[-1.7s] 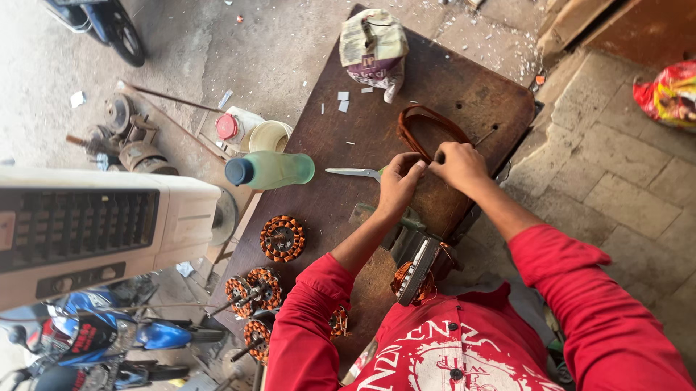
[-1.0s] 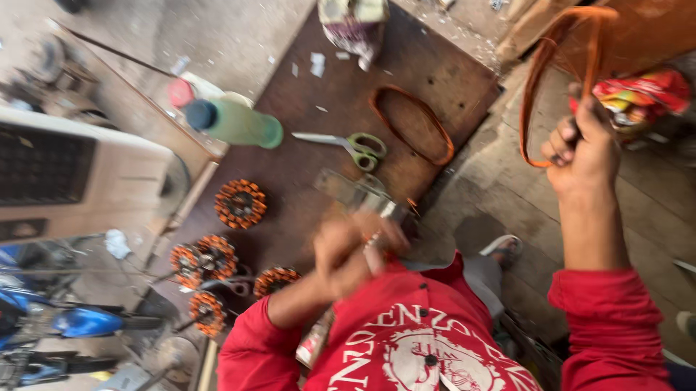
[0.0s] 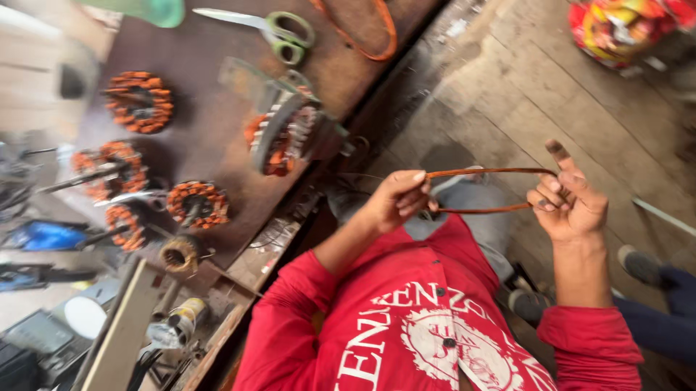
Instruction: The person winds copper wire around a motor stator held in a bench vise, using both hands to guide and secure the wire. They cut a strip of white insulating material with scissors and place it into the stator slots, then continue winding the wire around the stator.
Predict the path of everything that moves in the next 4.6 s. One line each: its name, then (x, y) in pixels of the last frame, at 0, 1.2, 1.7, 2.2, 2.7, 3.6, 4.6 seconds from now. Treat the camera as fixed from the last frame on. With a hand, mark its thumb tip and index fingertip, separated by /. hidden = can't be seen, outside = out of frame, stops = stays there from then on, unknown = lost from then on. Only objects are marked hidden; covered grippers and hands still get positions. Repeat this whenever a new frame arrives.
copper wire coil: (489, 190) (399, 183) (378, 209) (366, 192) (326, 175) (342, 198) (354, 169)
left hand: (423, 176)/(427, 193) (337, 200)/(366, 205) (359, 198)/(358, 221) (321, 212)/(329, 225) (273, 124)/(272, 115) (310, 147)/(322, 129) (301, 127)/(307, 118)
right hand: (569, 177)/(555, 151) (402, 239)/(389, 225) (392, 203)/(380, 188) (338, 254)/(313, 205) (318, 199)/(332, 147) (347, 167)/(354, 152) (379, 194)/(382, 163)

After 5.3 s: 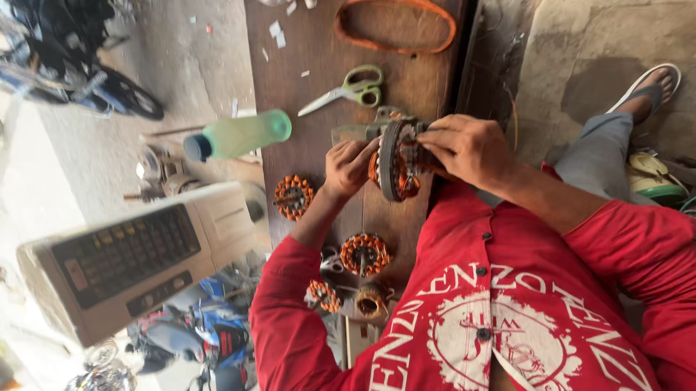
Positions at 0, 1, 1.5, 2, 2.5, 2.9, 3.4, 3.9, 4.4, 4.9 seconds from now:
copper wire coil: (428, 163) (460, 159) (466, 154) (450, 158) stops
green-handled scissors: (346, 91) (346, 91) (346, 91) (346, 91) (360, 88) (358, 86) (364, 70) (384, 72) (355, 75) (340, 75)
small white insulation piece: (281, 40) (281, 40) (281, 40) (281, 40) (281, 40) (287, 51) (290, 40) (289, 60) (299, 71) (312, 83)
left hand: (377, 148)/(382, 132) (385, 151)/(379, 142) (386, 153)/(379, 135) (335, 130)/(336, 132) (298, 72)/(291, 71) (290, 50)/(286, 53) (296, 36)/(286, 35) (293, 63)/(291, 55) (299, 76)/(297, 64) (310, 82)/(310, 71)
right hand: (429, 142)/(426, 133) (462, 135)/(461, 128) (486, 131)/(484, 125) (476, 78)/(475, 57) (365, 100)/(351, 86) (361, 93)/(350, 79) (367, 83)/(357, 66) (385, 84)/(374, 53) (352, 114)/(323, 67) (340, 89)/(316, 64)

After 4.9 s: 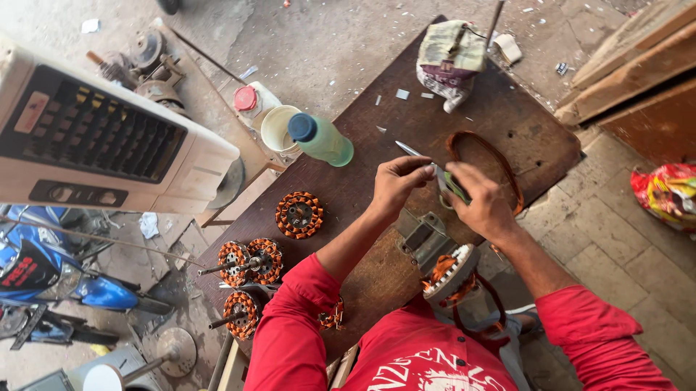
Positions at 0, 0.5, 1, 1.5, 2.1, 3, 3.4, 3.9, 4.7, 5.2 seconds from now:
green-handled scissors: (437, 174) (451, 179) stops
small white insulation piece: (433, 169) (491, 223) (530, 308) (538, 323) (487, 274) hidden hidden hidden hidden hidden
small white insulation piece: (402, 95) (402, 95) (402, 95) (402, 95) (402, 95) (402, 95) (396, 88) (397, 90) (510, 305) (492, 359)
left hand: (430, 166)/(431, 156) (475, 224)/(483, 207) (502, 300)/(515, 286) (459, 262)/(463, 262) (452, 262)/(458, 249) (416, 155)/(412, 147) (400, 91)/(390, 86) (398, 91)/(388, 85) (502, 304)/(512, 282) (479, 368)/(496, 354)
right hand: (446, 192)/(451, 163) (487, 226)/(498, 212) (512, 303)/(532, 298) (522, 316)/(541, 315) (477, 279)/(482, 274) (508, 274)/(520, 266) (539, 280)/(544, 272) (519, 280)/(524, 271) (503, 312)/(525, 301) (486, 366)/(502, 357)

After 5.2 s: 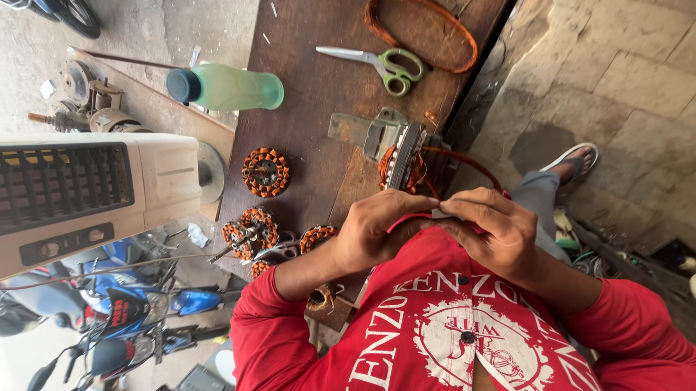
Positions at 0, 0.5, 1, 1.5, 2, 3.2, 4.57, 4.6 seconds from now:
copper wire coil: (462, 172) (462, 172) (462, 172) (475, 184) (467, 177) (453, 169) stops
small white insulation piece: (438, 211) (450, 163) (448, 158) hidden hidden hidden hidden hidden
left hand: (426, 225)/(432, 203) (389, 200)/(368, 140) (402, 210)/(370, 139) (440, 213)/(449, 182) (427, 200)/(454, 175) (444, 186)/(459, 162) (468, 197)/(479, 190) (469, 196)/(479, 191)
right hand: (442, 221)/(449, 204) (437, 177)/(440, 166) (429, 164)/(433, 159) (457, 233)/(468, 189) (535, 145)/(479, 152) (453, 145)/(454, 124) (462, 114)/(460, 97) (450, 132)/(445, 118)

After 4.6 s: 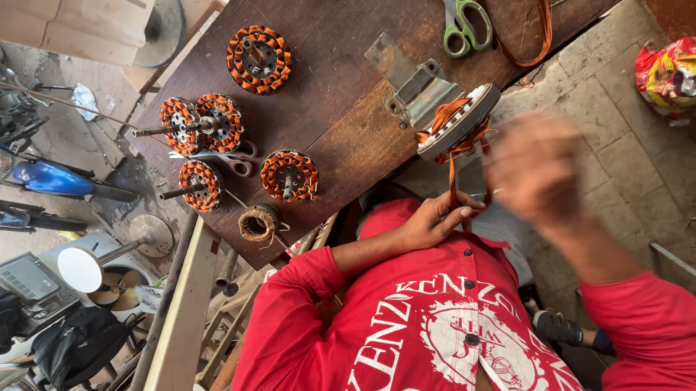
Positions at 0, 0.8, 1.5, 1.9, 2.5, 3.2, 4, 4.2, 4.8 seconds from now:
copper wire coil: (471, 179) (460, 180) (458, 181) (468, 181) (475, 174) (475, 189) (456, 168) (491, 171) (524, 151)
left hand: (468, 210)/(477, 208) (465, 217)/(464, 206) (434, 184)/(434, 196) (415, 134)/(417, 126) (439, 111)/(444, 104) (444, 136)/(457, 122) (425, 119)/(430, 111) (403, 121)/(435, 112) (433, 142)/(446, 135)
right hand: (501, 144)/(506, 128) (475, 154)/(475, 147) (473, 174)/(494, 161) (489, 152)/(497, 141) (493, 155)/(504, 145) (486, 162)/(497, 148) (479, 156)/(521, 132) (458, 198)/(492, 175) (470, 174)/(474, 147)

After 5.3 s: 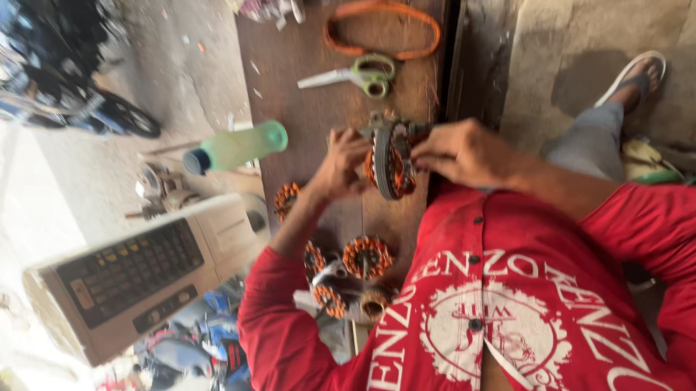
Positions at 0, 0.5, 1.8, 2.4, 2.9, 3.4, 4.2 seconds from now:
copper wire coil: (420, 141) (414, 143) (427, 139) (410, 143) (414, 164) (414, 167) (403, 143)
left hand: (366, 170)/(374, 154) (372, 162)/(379, 147) (381, 151)/(376, 130) (357, 152)/(347, 141) (462, 163)/(455, 150) (434, 168)/(423, 160) (392, 139)/(392, 123)
right hand: (423, 164)/(415, 153) (411, 171)/(404, 159) (436, 173)/(421, 156) (442, 158)/(431, 138) (434, 170)/(398, 170) (421, 165)/(409, 161) (402, 142)/(402, 117)

